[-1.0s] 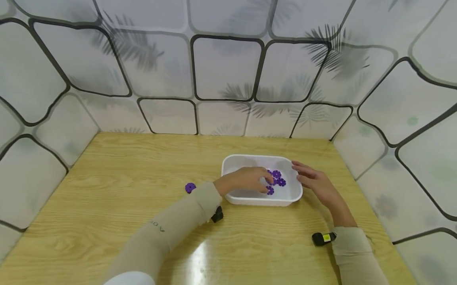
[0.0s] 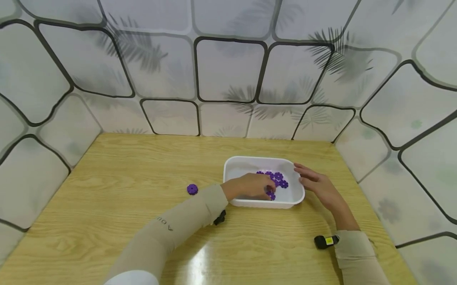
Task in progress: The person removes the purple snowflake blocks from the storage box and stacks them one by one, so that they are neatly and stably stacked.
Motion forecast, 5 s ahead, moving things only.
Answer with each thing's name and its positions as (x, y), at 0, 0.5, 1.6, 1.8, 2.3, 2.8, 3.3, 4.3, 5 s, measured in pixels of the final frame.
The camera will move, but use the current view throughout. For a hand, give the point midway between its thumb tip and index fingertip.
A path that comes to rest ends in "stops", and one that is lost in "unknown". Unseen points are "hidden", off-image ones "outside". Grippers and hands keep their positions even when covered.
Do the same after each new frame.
purple snowflake block: (271, 196) (270, 191) (272, 190) (270, 191) (269, 192) (268, 193) (266, 183) (214, 168) (194, 180)
left hand: (273, 197) (271, 192) (272, 189) (273, 190) (271, 191) (271, 195) (268, 184) (217, 169) (197, 180)

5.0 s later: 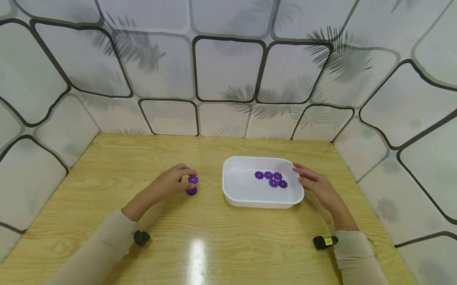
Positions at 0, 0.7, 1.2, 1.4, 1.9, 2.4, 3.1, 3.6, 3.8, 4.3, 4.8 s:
purple snowflake block: (193, 180) (191, 187) stops
left hand: (196, 180) (193, 189) (194, 190) (195, 188) (220, 170) (252, 170) (262, 178) stops

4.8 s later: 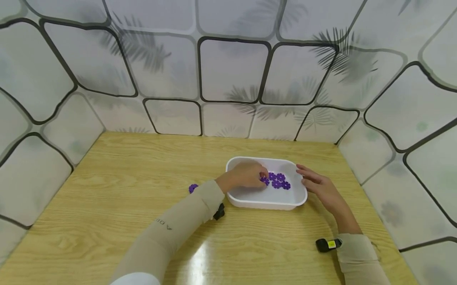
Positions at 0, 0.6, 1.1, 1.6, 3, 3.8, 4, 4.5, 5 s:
purple snowflake block: (265, 180) (249, 165) (220, 169) (197, 179) (194, 187) stops
left hand: (266, 182) (252, 167) (223, 170) (199, 181) (196, 188) (239, 167) (253, 170) (275, 181) (277, 186)

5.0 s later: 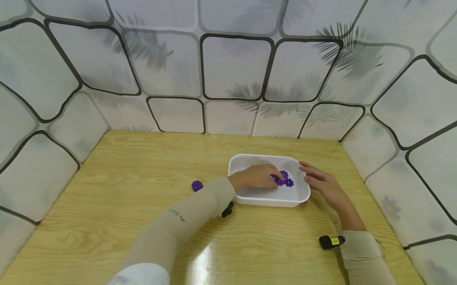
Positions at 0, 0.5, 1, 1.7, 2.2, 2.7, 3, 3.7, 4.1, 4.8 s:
purple snowflake block: (279, 181) (280, 183) (278, 185) (277, 182) (279, 177) (264, 175) (246, 172) (199, 174) (196, 180) (197, 184)
left hand: (280, 183) (280, 184) (279, 186) (280, 185) (280, 178) (266, 176) (248, 173) (202, 175) (198, 182) (199, 185)

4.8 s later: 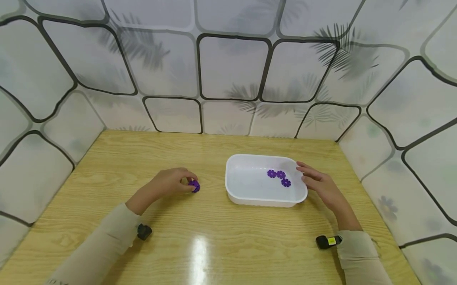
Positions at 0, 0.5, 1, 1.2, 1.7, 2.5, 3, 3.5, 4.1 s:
left hand: (196, 185) (196, 186) (209, 173) (229, 168) (265, 171) (271, 179) (273, 182) (271, 182) (274, 174)

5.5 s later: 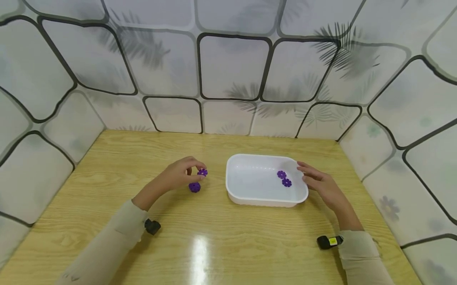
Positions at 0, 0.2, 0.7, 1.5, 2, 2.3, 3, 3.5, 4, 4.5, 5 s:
purple snowflake block: (203, 172) (197, 175) (193, 182) stops
purple snowflake block: (286, 183) (286, 183) (286, 183) (286, 183) (286, 183) (286, 183) (286, 183) (287, 183) (286, 185) (286, 190) (287, 192)
left hand: (205, 174) (201, 175) (196, 183) (197, 186) (206, 175) (240, 169) (287, 179) (289, 185) (288, 187) (288, 190) (289, 194)

